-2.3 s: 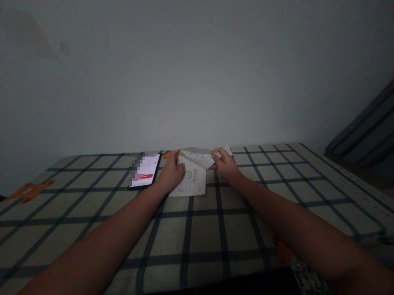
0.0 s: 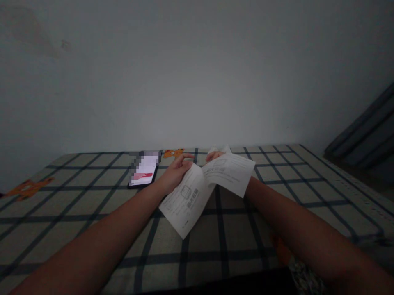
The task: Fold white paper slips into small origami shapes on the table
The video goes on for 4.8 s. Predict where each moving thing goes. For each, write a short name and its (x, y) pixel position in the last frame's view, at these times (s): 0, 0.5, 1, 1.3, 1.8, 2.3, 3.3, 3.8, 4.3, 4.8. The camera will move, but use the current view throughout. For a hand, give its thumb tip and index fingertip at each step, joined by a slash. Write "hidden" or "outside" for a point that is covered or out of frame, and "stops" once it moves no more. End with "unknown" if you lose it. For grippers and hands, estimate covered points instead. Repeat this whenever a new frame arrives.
white printed paper slip: (187, 199) (188, 192) (189, 194) (190, 192) (190, 196) (196, 192) (187, 186) (185, 180) (179, 168) (180, 169)
white printed paper slip: (216, 168) (204, 158) (193, 168) (209, 143) (207, 156) (212, 150) (212, 149) (211, 149) (204, 155) (200, 164)
left hand: (193, 164)/(194, 157) (185, 159)/(186, 156) (189, 163)/(189, 158) (193, 163)/(194, 162) (196, 166)/(197, 166) (194, 163)/(194, 164) (193, 169)/(189, 155) (207, 189)/(202, 171) (196, 170)/(199, 164) (191, 160)/(193, 154)

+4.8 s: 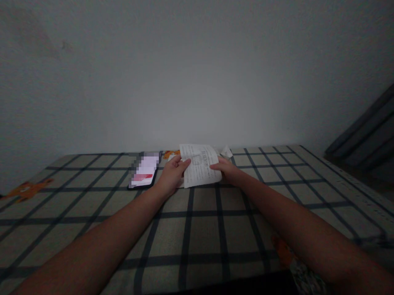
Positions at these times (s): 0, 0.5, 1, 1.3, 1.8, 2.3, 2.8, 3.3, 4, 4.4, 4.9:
white printed paper slip: (201, 165) (196, 158) (200, 157) (199, 155) (202, 160) (202, 168) (203, 168) (202, 174) (199, 177) (201, 183) (202, 179)
left hand: (191, 161)/(193, 155) (189, 162)/(191, 157) (192, 161)/(193, 157) (193, 162)/(194, 156) (198, 170)/(200, 161) (197, 169)/(199, 164) (198, 169)/(201, 165) (195, 166)/(200, 167) (197, 168)/(197, 170) (197, 167)/(199, 168) (194, 165)/(196, 167)
right hand: (211, 168)/(203, 160) (209, 167)/(204, 164) (211, 158)/(208, 161) (213, 155)/(209, 158) (215, 153)/(214, 155) (213, 156)/(210, 158) (214, 155)/(210, 157) (211, 158)/(208, 162) (209, 162)/(209, 165) stops

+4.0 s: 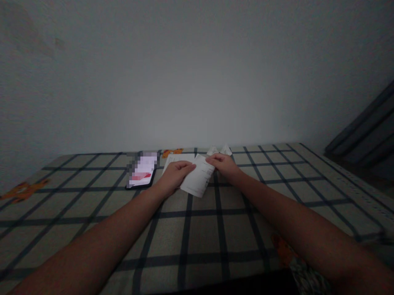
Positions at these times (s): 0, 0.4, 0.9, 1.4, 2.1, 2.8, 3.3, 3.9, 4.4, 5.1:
white printed paper slip: (198, 175) (200, 181) (201, 178) (202, 180) (200, 175) (200, 174) (200, 174) (202, 167) stops
left hand: (195, 166)/(196, 168) (196, 166)/(198, 166) (193, 164)/(194, 166) (192, 163)/(194, 165) (189, 159)/(191, 161) (190, 161)/(192, 160) (190, 162)/(193, 162) (191, 161)/(195, 165) (194, 165)/(195, 167) (193, 163)/(194, 164)

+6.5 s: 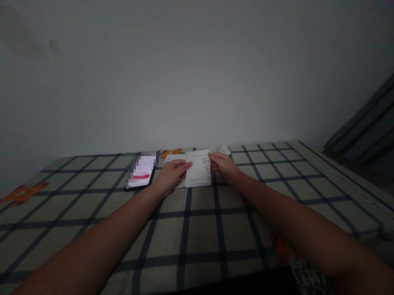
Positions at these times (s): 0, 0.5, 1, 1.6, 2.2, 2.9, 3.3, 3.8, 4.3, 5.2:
white printed paper slip: (198, 168) (200, 169) (201, 172) (199, 168) (199, 164) (199, 158) (197, 155) (197, 158) (193, 159) (194, 161)
right hand: (208, 155)/(208, 161) (208, 157)/(208, 156) (210, 156)/(213, 159) (206, 157)/(210, 160) (205, 160)/(209, 162) (207, 157)/(208, 159) (205, 159)/(206, 162) (206, 159)/(208, 163) (204, 161)/(206, 164) (204, 163)/(207, 167)

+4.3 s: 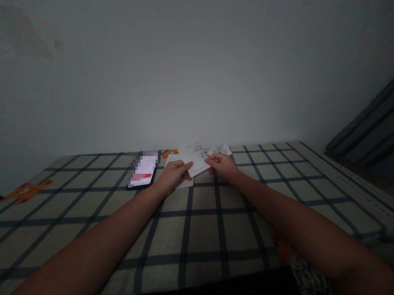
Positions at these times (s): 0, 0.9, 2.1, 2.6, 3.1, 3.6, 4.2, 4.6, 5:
white printed paper slip: (195, 159) (195, 161) (202, 169) (199, 165) (196, 160) (198, 169) (200, 174) (202, 174) (204, 174)
left hand: (192, 165)/(191, 172) (195, 166)/(197, 171) (189, 166)/(196, 158) (195, 166)/(195, 157) (194, 164)/(189, 150) (195, 165)/(198, 162) (196, 167)/(194, 172) (196, 166)/(199, 162) (196, 167)/(194, 166)
right hand: (206, 161)/(207, 164) (206, 162)/(209, 167) (210, 160)/(204, 160) (209, 157)/(206, 152) (204, 159)/(205, 165) (204, 164)/(208, 170) (205, 164)/(207, 172) (205, 163)/(209, 171) (207, 162)/(210, 170)

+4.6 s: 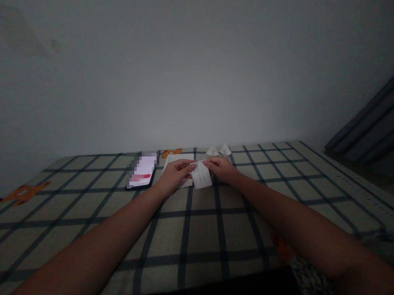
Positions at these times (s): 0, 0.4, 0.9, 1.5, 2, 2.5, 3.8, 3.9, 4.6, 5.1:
left hand: (196, 166)/(198, 162) (196, 167)/(193, 166) (196, 169)/(191, 170) (194, 164)/(194, 165) (195, 166)/(197, 168) (194, 167)/(197, 166) (193, 167)/(193, 168) (193, 167)/(193, 168) (196, 168)/(196, 169) (197, 168)/(198, 169)

